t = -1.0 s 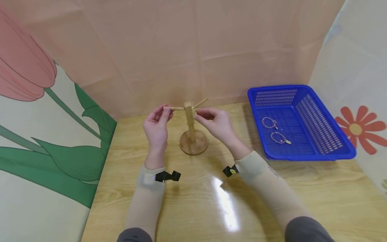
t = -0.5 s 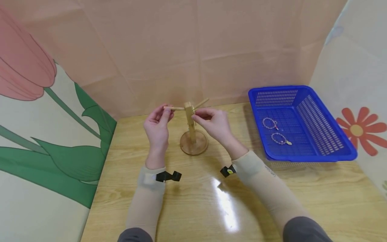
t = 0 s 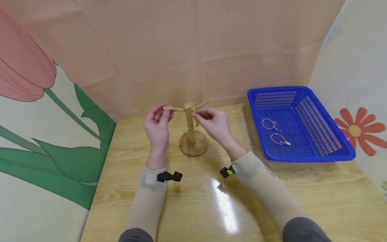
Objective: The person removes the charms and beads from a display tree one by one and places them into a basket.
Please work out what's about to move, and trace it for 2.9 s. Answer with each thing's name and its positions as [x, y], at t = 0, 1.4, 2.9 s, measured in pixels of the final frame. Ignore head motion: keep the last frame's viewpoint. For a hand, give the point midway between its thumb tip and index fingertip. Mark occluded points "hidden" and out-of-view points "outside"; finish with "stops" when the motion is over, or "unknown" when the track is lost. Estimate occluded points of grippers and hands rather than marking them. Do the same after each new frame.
beaded bracelet with yellow charm: [195, 116] [209, 107] [238, 106]
right hand: [202, 114] [216, 102] [249, 101]

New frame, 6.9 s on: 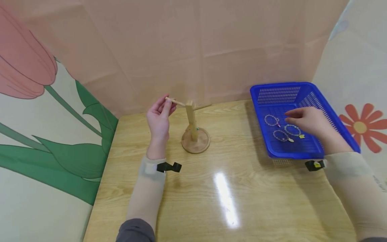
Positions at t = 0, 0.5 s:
left hand: [177, 97] [179, 104]

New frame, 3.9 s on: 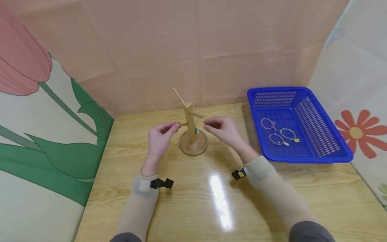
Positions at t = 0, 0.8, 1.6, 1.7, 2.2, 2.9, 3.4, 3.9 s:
green charm keychain: [197, 130] [197, 130] [194, 134] [193, 135] [195, 135] [200, 128] [210, 125] [217, 123]
left hand: [185, 124] [181, 118] stops
right hand: [210, 125] [202, 129] [201, 130] [201, 129] [201, 128] [210, 125] [219, 120] [225, 116]

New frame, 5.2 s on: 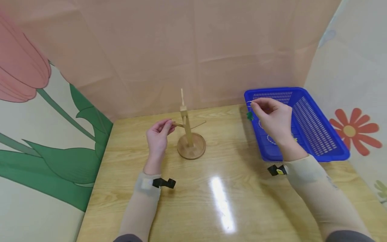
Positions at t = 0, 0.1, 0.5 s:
green charm keychain: [250, 113] [251, 112] [258, 111]
right hand: [260, 103] [262, 102] [270, 101]

